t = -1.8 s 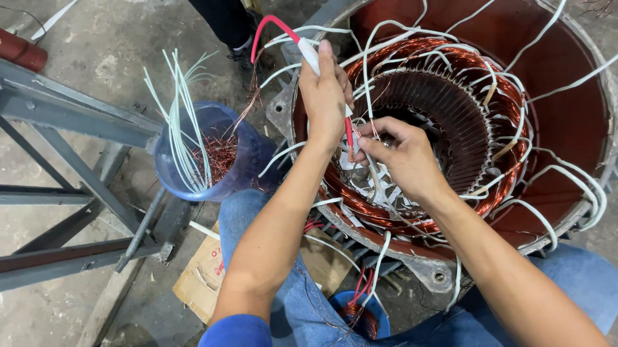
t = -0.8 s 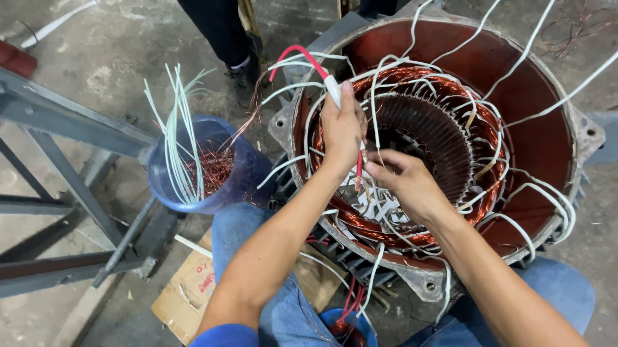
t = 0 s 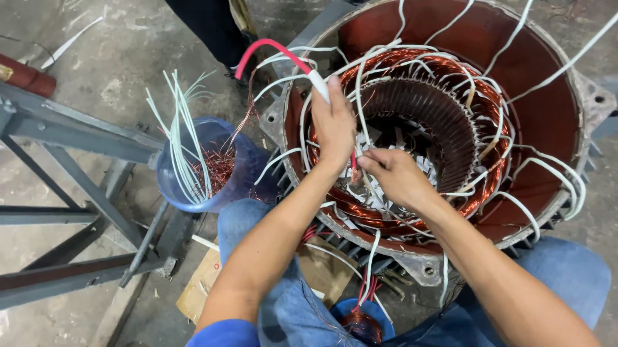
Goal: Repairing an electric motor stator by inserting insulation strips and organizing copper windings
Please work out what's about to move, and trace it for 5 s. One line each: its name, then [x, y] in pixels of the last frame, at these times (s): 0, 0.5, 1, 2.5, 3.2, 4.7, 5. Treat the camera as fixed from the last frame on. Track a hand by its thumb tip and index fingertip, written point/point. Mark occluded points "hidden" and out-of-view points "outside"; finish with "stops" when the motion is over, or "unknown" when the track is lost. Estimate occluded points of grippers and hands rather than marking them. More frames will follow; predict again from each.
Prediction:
red cable with white sleeve: [318, 82] [311, 89] [317, 94] [323, 99] [331, 114] stops
white-sleeved copper lead wire: [358, 87] [359, 94] [357, 94] [360, 89] [345, 83] [348, 72] [346, 69]
white-sleeved copper lead wire: [389, 212] hidden hidden hidden [355, 208] stops
left hand: [336, 78]/[344, 94] [311, 67]/[326, 93] [325, 79]/[333, 103] [302, 55]/[314, 60] [284, 53]/[321, 61] [311, 40]/[316, 55] [315, 43]/[322, 55]
right hand: [363, 164]/[359, 167] [358, 165]/[353, 182] [358, 163]/[358, 179] [362, 156]/[362, 174] [335, 136]/[339, 148] [336, 126]/[331, 141] [340, 126]/[332, 140]

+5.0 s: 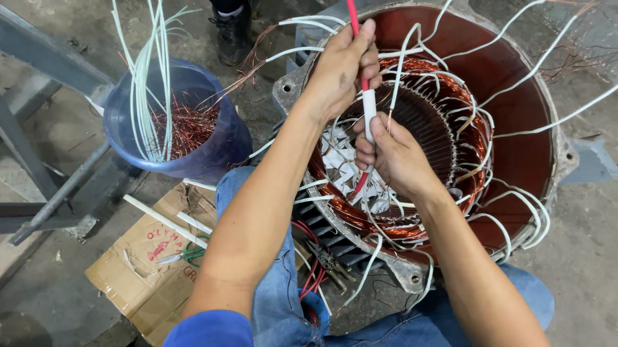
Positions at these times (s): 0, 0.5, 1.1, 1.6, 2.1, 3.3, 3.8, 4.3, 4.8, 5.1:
red cable with white sleeve: [369, 101] [333, 82] [360, 37] outside [424, 19] [398, 77] [400, 76] [404, 76] [414, 66] [410, 63]
white-sleeved copper lead wire: [400, 63] [367, 44] outside outside outside hidden hidden hidden outside outside
left hand: [373, 22]/[372, 38] [324, 11]/[336, 27] [361, 79]/[347, 66] [391, 113]/[401, 110] [395, 64]/[384, 69] [376, 110]/[392, 83] [382, 105]/[397, 79] [388, 104]/[398, 71] [408, 90]/[416, 78] [407, 81]/[419, 90]
right hand: [372, 120]/[358, 132] [342, 105]/[319, 106] [358, 48]/[346, 38] outside [407, 46]/[390, 37] unknown

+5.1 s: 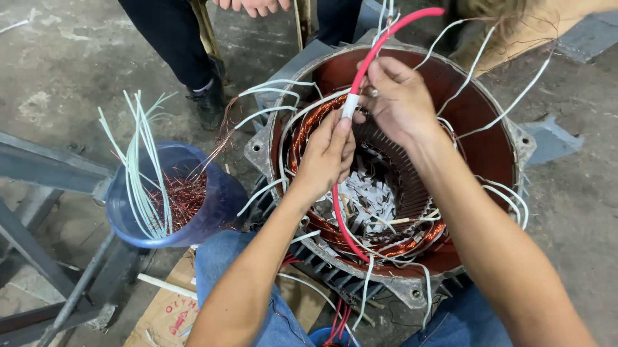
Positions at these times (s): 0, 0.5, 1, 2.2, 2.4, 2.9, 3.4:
red cable with white sleeve: [350, 106] [332, 108] [329, 108] [338, 90] [341, 96] [338, 95] [330, 96]
white-sleeved copper lead wire: [383, 17] outside hidden [353, 50] [366, 17] [355, 38] [350, 46]
left hand: [350, 121]/[365, 124] [331, 123]/[348, 118] [327, 120]/[344, 126] [349, 100]/[354, 106] [354, 106]/[354, 110] [351, 102]/[352, 108] [339, 98]/[343, 108]
right hand: [367, 69]/[360, 70] [367, 21]/[348, 2] outside/[353, 2] [349, 42]/[350, 44] [355, 29]/[354, 34] [346, 65]/[348, 69] [332, 68]/[340, 82]

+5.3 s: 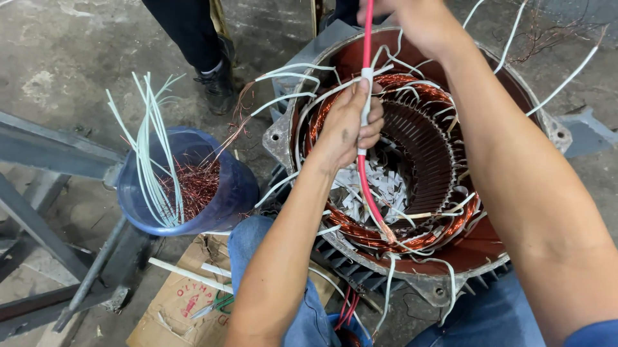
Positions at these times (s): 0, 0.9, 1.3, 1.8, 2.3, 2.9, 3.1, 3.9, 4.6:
red cable with white sleeve: [366, 96] [372, 91] [374, 91] [366, 108] [374, 112] [363, 107] [363, 101] stops
white-sleeved copper lead wire: [380, 51] hidden hidden [392, 75] [398, 75] [388, 71] [384, 67] stops
left hand: [368, 82]/[382, 96] [377, 83]/[380, 105] [377, 78]/[380, 105] [371, 75]/[377, 96] [370, 75]/[383, 96] [323, 80]/[344, 100] [344, 78]/[355, 97] [366, 171]/[366, 163] [365, 164]/[362, 157]

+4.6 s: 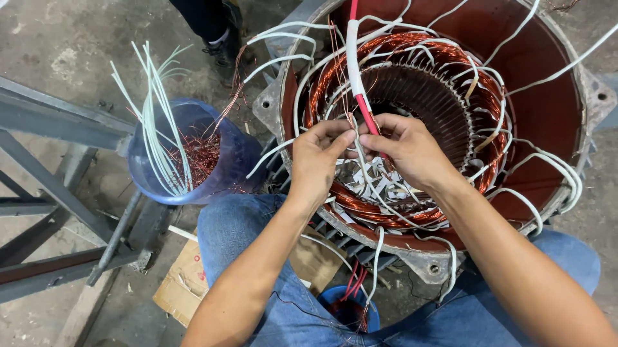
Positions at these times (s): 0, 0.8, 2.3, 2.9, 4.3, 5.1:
red cable with white sleeve: [352, 60] [345, 65] [335, 80] [350, 57] [351, 42] [342, 54]
white-sleeved copper lead wire: [372, 18] [365, 22] [350, 34] [368, 23] [374, 9] [375, 16]
white-sleeved copper lead wire: [375, 193] [372, 196] [377, 199] [378, 201] [374, 197] [364, 171]
left hand: [355, 133]/[353, 126] [350, 135]/[359, 132] [335, 134]/[335, 127] [340, 127]/[349, 123] [349, 134]/[357, 129] [358, 118]/[360, 114]
right hand: [361, 142]/[361, 135] [362, 140]/[360, 121] [339, 121]/[340, 113] [346, 61]/[344, 72] [365, 113]/[362, 111] [362, 129]/[358, 121]

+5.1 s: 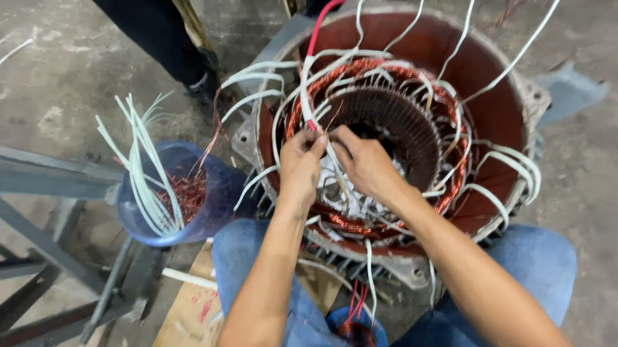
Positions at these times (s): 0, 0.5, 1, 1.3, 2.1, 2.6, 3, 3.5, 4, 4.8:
red cable with white sleeve: [305, 87] [307, 90] [308, 90] [310, 89] [311, 83] [311, 83] [319, 79] [321, 52] stops
white-sleeved copper lead wire: [328, 53] [324, 55] [322, 59] [322, 59] [329, 55] [330, 58] [338, 56] [339, 37] stops
white-sleeved copper lead wire: [344, 188] [348, 195] [341, 192] [340, 194] [347, 197] [344, 193] [346, 195] [349, 191] [354, 196] [353, 199]
right hand: [333, 149]/[329, 143] [343, 145]/[339, 149] [355, 164]/[346, 155] [351, 184]/[343, 161] [344, 162]/[340, 155] [345, 162]/[342, 169] [344, 165]/[339, 162] [337, 141]/[332, 131] [340, 140]/[335, 130] [335, 149]/[331, 136]

